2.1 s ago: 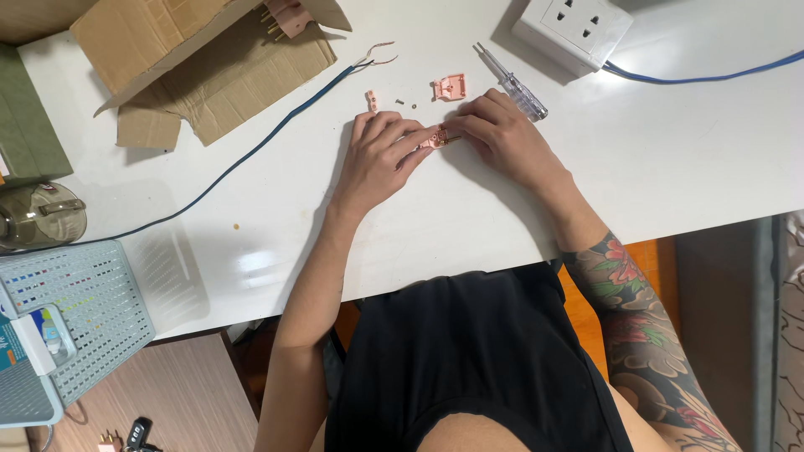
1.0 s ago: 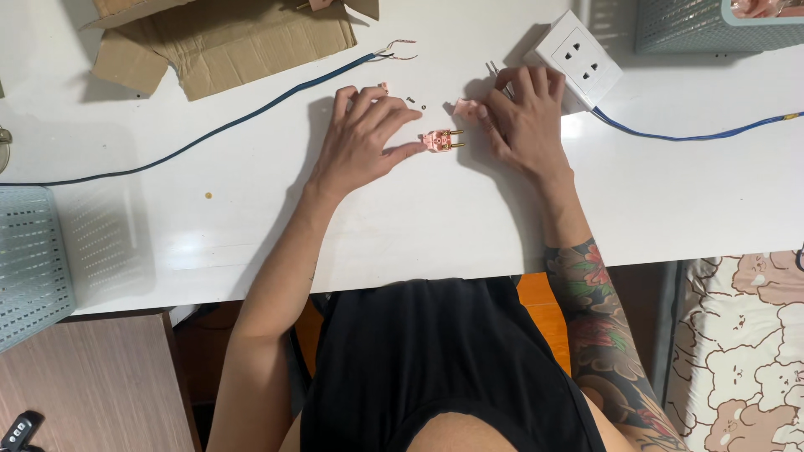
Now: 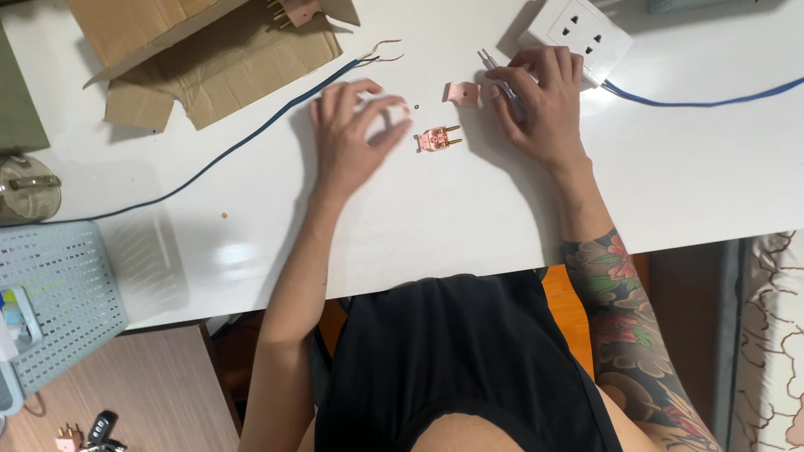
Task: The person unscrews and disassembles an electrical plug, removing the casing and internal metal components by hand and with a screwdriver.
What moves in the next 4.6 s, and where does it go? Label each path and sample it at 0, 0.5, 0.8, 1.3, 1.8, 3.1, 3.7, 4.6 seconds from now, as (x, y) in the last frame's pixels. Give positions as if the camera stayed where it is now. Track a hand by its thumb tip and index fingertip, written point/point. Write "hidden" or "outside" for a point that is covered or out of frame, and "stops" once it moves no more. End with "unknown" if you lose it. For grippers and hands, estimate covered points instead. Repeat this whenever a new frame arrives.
clear-handled screwdriver: (500, 79) (500, 79) (517, 93) (505, 92) (478, 132) (448, 141) (435, 135) (420, 139)
left hand: (410, 120)/(401, 105) (442, 143)/(436, 131) (444, 145)/(436, 128) (437, 143)/(430, 132) (433, 140)/(423, 134) (433, 139)/(425, 132) (439, 143)/(422, 136) (435, 140)/(418, 137)
right hand: (497, 85)/(491, 74) (502, 85)/(499, 76) (518, 108)/(531, 89) (530, 114)/(543, 110) (515, 132)/(537, 124) (475, 141)/(494, 132) (471, 124)/(453, 121) (450, 126)/(434, 121)

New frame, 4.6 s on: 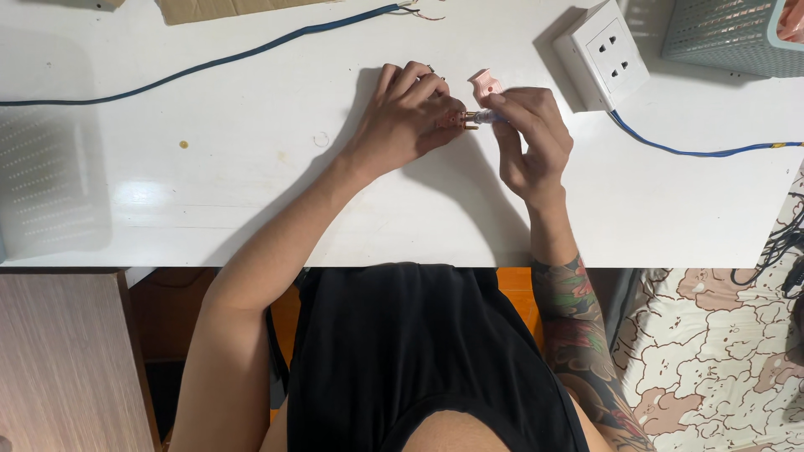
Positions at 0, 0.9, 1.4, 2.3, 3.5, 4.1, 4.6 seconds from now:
pink plug cover: (484, 85) (484, 85) (484, 85) (484, 85) (456, 114) (449, 121) (449, 122)
clear-handled screwdriver: (484, 117) (484, 118) (485, 122) (546, 74) stops
left hand: (469, 122)/(451, 114) (473, 124)/(454, 112) (472, 130)/(460, 113) (469, 142)/(458, 97) (414, 64)/(421, 50) (448, 140)/(446, 86) (446, 128)/(437, 117)
right hand: (503, 112)/(493, 101) (501, 105)/(498, 101) (502, 101)/(500, 107) (575, 99)/(580, 91) (469, 132)/(468, 115) (469, 135)/(461, 123) (477, 130)/(458, 125)

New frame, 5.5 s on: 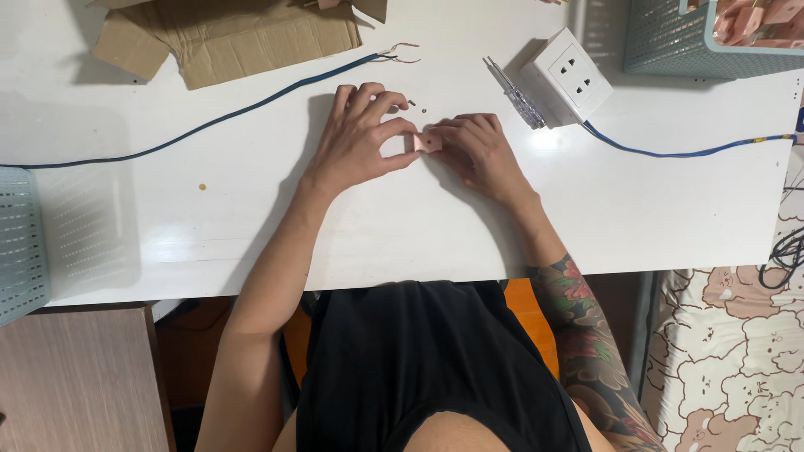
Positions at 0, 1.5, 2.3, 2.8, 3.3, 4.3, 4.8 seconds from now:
pink plug body with brass pins: (430, 146) (411, 141) (419, 137) (378, 80) (384, 77) (429, 110) (433, 117)
pink plug cover: (428, 141) (407, 136) (416, 134) (374, 81) (382, 82) (425, 113) (429, 119)
left hand: (419, 146)/(410, 134) (416, 149)/(410, 126) (422, 138)/(421, 133) (377, 90)/(369, 85) (372, 80)/(379, 79) (430, 127)/(433, 118) (433, 132)/(436, 121)
right hand: (463, 158)/(434, 132) (427, 139)/(429, 131) (433, 96)/(426, 88) (414, 94)/(428, 98) (428, 111)/(434, 111) (431, 121)/(442, 114) (435, 126)/(450, 121)

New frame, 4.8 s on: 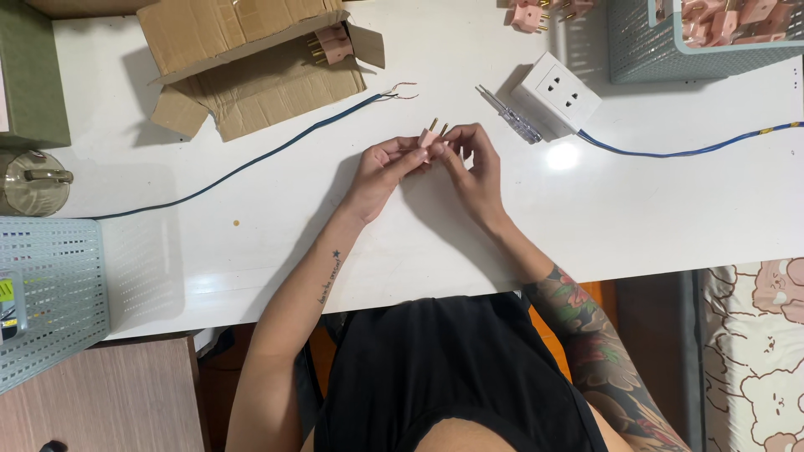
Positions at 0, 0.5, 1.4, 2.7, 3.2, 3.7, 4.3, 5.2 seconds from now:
pink plug body with brass pins: (431, 138) (437, 139) (405, 117) (415, 121) (414, 123) (454, 104) (466, 84) (456, 85)
pink plug cover: (427, 141) (435, 143) (404, 121) (413, 125) (411, 127) (449, 106) (461, 87) (451, 90)
clear-handled screwdriver: (511, 117) (511, 117) (461, 154) (460, 162) (451, 164) (481, 126) (486, 122) (493, 117)
left hand: (431, 151)/(434, 142) (432, 152)/(435, 145) (399, 130)/(403, 123) (411, 139)/(408, 129) (412, 137)/(409, 129) (441, 116)/(439, 122) (432, 98)/(439, 107) (424, 96)/(428, 113)
right hand: (433, 146)/(447, 140) (434, 148)/(452, 133) (465, 165)/(469, 151) (461, 168)/(464, 160) (458, 172)/(454, 160) (475, 132)/(481, 125) (488, 85)/(486, 90) (456, 119)/(474, 89)

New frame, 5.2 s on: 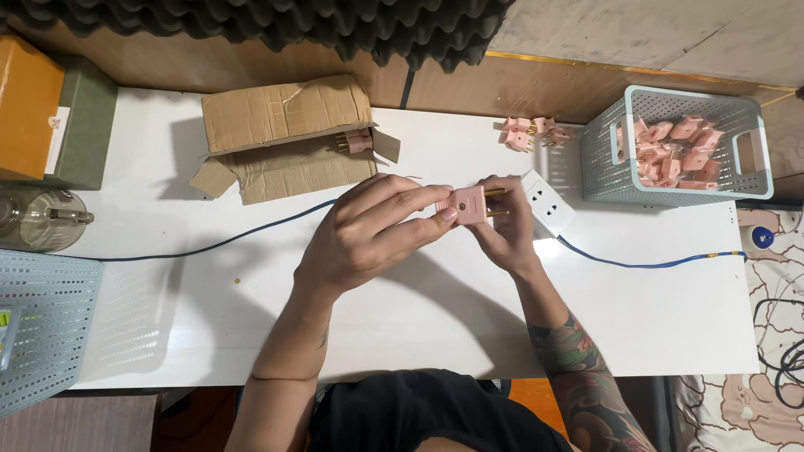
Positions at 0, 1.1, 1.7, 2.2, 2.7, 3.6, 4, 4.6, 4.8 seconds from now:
pink plug body with brass pins: (471, 203) (459, 193) (462, 202) (455, 195) (450, 193) (448, 185) (444, 179) (443, 161) (438, 155)
pink plug cover: (467, 206) (455, 194) (458, 204) (451, 197) (446, 195) (444, 186) (440, 180) (440, 162) (435, 157)
clear-handled screwdriver: (490, 216) hidden hidden hidden (472, 208) (471, 206) (471, 202) stops
left hand: (446, 207)/(447, 220) (437, 198)/(437, 212) (437, 206)/(436, 220) (432, 198)/(429, 214) (428, 196)/(421, 217) (426, 191)/(423, 204) (427, 187)/(428, 194) (430, 181)/(422, 179) (433, 173)/(423, 163)
right hand: (460, 215)/(477, 194) (467, 204)/(466, 195) (477, 213)/(464, 208) (476, 208)/(470, 199) (464, 207)/(467, 198) (458, 208)/(468, 200) (470, 206)/(465, 199) (463, 203)/(469, 191) (469, 203)/(472, 194)

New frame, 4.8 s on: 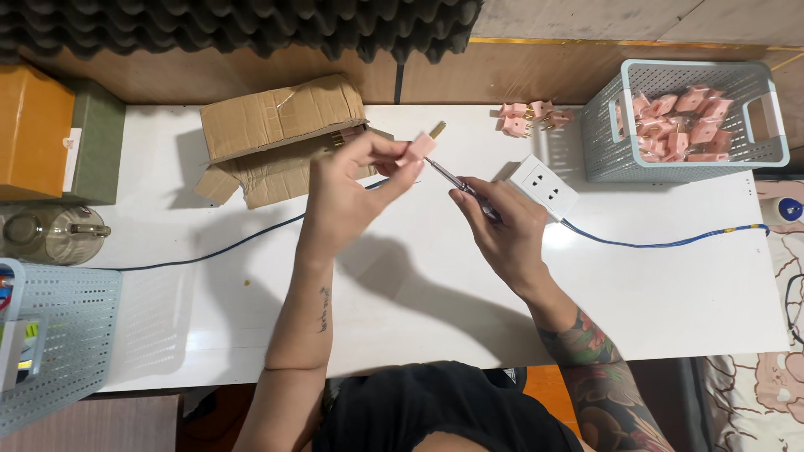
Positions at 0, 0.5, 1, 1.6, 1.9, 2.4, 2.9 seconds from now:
pink plug body with brass pins: (422, 146) (445, 147) (459, 162) (459, 166) (450, 157) (433, 136) (422, 169)
pink plug cover: (420, 148) (442, 150) (456, 165) (456, 170) (447, 159) (430, 138) (419, 172)
clear-handled screwdriver: (466, 188) (506, 198) (513, 219) (491, 208) (483, 196) (470, 176) (470, 197)
left hand: (419, 164)/(409, 155) (438, 165)/(436, 147) (458, 184)/(447, 163) (451, 189)/(442, 171) (444, 177)/(437, 170) (421, 153)/(425, 132) (417, 181)/(414, 163)
right hand: (461, 193)/(464, 183) (500, 201)/(504, 185) (513, 219)/(516, 210) (514, 217)/(509, 215) (498, 210)/(501, 196) (474, 186)/(467, 172) (485, 205)/(470, 187)

